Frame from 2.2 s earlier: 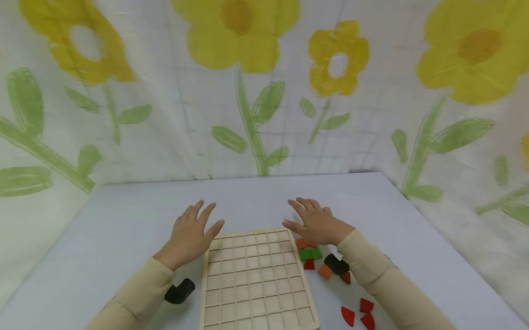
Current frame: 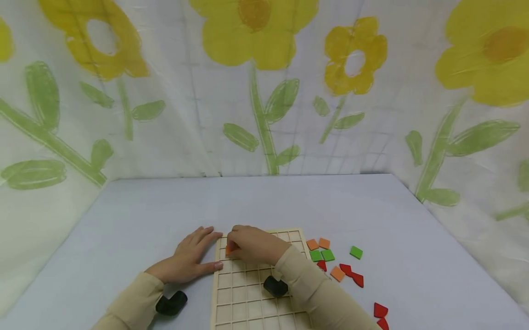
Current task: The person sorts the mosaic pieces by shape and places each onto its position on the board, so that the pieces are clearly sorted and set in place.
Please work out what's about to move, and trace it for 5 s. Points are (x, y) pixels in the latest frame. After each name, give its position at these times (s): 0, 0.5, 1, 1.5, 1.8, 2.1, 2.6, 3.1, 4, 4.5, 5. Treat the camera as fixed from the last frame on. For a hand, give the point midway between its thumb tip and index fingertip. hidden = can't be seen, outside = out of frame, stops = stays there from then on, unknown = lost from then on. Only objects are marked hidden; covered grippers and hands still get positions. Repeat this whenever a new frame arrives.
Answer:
green square tile: (356, 252) (356, 252) (356, 252) (356, 252) (356, 252) (356, 252) (355, 250) (344, 244) (246, 243) (238, 252) (238, 252)
right hand: (225, 256) (219, 258) (219, 256) (287, 222) (307, 221) (346, 242) (354, 253) (342, 245) (242, 245) (233, 255) (239, 250)

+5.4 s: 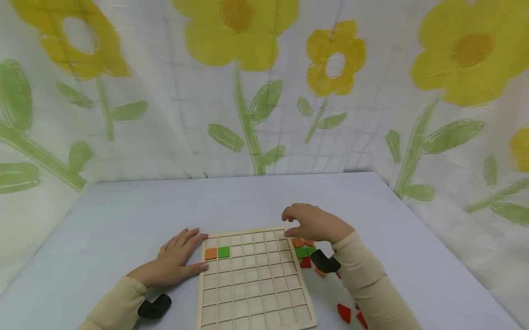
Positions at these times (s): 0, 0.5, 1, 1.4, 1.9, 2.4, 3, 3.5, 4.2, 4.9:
orange square tile: (309, 242) (309, 242) (308, 238) (309, 238) (286, 231) (249, 248) (239, 249) stops
right hand: (281, 230) (308, 236) (306, 240) (307, 241) (281, 232) (247, 252) (237, 253) (235, 253) (266, 234) (299, 241)

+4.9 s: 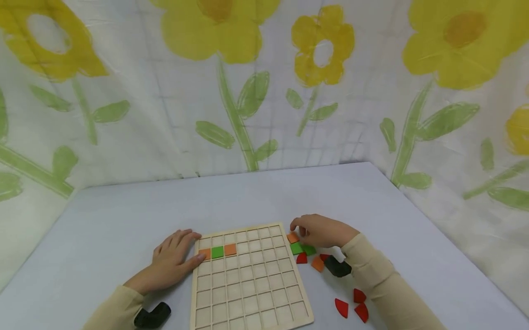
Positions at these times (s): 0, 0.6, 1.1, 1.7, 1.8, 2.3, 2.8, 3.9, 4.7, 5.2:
orange square tile: (293, 237) (292, 236) (289, 233) (245, 246) stops
green square tile: (296, 248) (296, 248) (296, 248) (296, 248) (296, 248) (296, 248) (296, 248) (294, 247) (292, 239) (265, 240)
right hand: (293, 238) (289, 238) (286, 236) (242, 249) (239, 250) (237, 251) (255, 237) (290, 248) (288, 239) (264, 244)

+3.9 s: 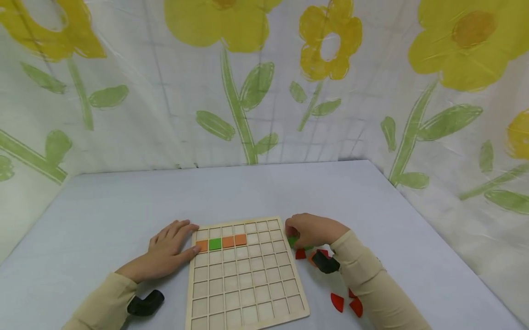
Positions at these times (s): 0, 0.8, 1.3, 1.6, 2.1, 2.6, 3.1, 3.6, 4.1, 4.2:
green square tile: (293, 242) (291, 234) (265, 235) (256, 240) stops
right hand: (288, 243) (287, 234) (263, 239) (255, 246) (251, 247) (253, 245) (252, 244) (260, 235) (298, 245) (302, 250)

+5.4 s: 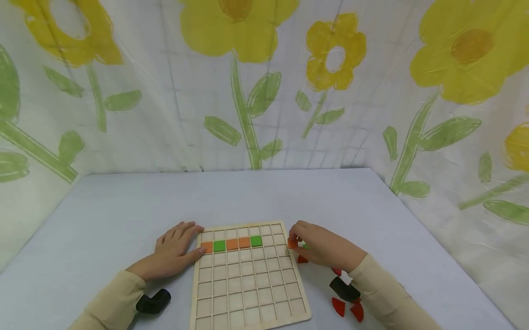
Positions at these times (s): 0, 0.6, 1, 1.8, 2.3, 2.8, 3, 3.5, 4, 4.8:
orange square tile: (293, 243) (267, 239) stops
green square tile: (307, 246) (307, 246) (307, 246) (307, 246) (307, 246) (309, 247) (308, 246) (295, 236) (279, 239) (280, 237)
right hand: (289, 249) (263, 245) (263, 245) (269, 237) (302, 239) (308, 249) (308, 247) (291, 238) (274, 242) (275, 240)

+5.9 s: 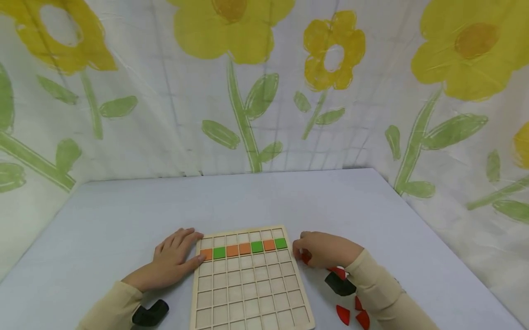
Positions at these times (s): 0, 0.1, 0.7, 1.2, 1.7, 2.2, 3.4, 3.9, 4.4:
red quarter-circle tile: (306, 258) (305, 257) (303, 253) (250, 239) (209, 267) stops
right hand: (300, 262) (300, 259) (301, 255) (250, 247) (209, 271) (204, 272) (291, 254) (326, 267) (324, 265)

